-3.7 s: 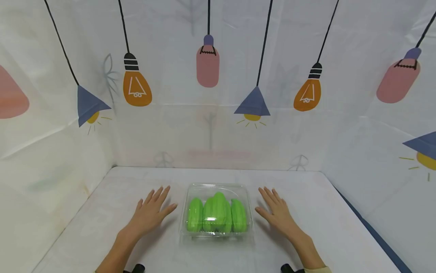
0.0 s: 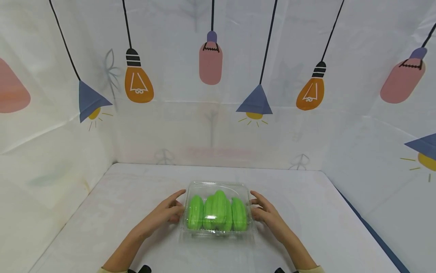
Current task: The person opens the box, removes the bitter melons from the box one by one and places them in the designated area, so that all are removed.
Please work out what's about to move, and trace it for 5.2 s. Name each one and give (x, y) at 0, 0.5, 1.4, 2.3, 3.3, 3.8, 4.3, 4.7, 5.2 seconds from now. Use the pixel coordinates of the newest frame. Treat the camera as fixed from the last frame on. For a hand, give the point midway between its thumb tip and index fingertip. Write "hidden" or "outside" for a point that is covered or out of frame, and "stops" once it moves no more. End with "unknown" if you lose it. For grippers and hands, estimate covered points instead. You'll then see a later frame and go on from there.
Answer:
left hand: (183, 200) (183, 201) (184, 201) (184, 203) (185, 205) (184, 204) (183, 207) (183, 210) (182, 212)
right hand: (252, 201) (251, 203) (252, 203) (251, 206) (251, 210) (250, 209) (250, 208) (251, 212) (251, 216)

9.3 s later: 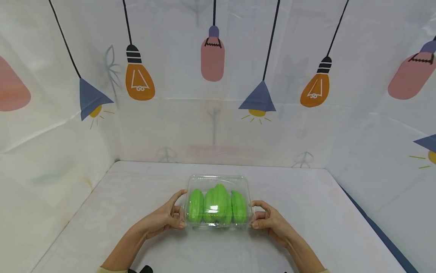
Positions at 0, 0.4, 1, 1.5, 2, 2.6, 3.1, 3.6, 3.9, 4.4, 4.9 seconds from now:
right hand: (253, 217) (253, 218) (253, 221) (254, 222) (254, 226) (255, 227) (256, 228) stops

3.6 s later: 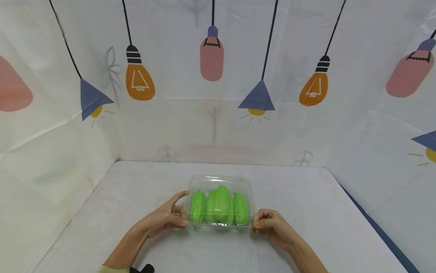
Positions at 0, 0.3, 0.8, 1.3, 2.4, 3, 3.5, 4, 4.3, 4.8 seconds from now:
left hand: (186, 208) (186, 209) (187, 212) (187, 213) (186, 215) (186, 217) (186, 220) stops

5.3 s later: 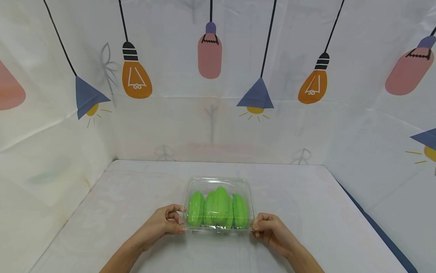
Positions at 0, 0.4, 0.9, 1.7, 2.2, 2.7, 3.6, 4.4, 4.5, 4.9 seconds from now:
left hand: (184, 223) (184, 224) (185, 225) (184, 230) (184, 230) (183, 231) (183, 233) (184, 229) (184, 227) (184, 225)

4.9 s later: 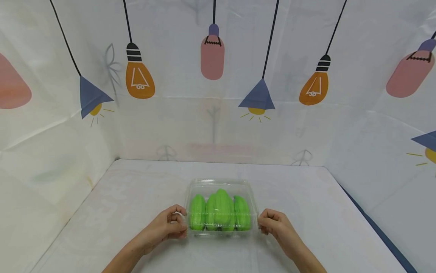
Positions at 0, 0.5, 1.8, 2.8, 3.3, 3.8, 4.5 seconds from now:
left hand: (186, 225) (186, 218) stops
right hand: (261, 224) (260, 221) (261, 217) (262, 205) (264, 197) (262, 188) (259, 180)

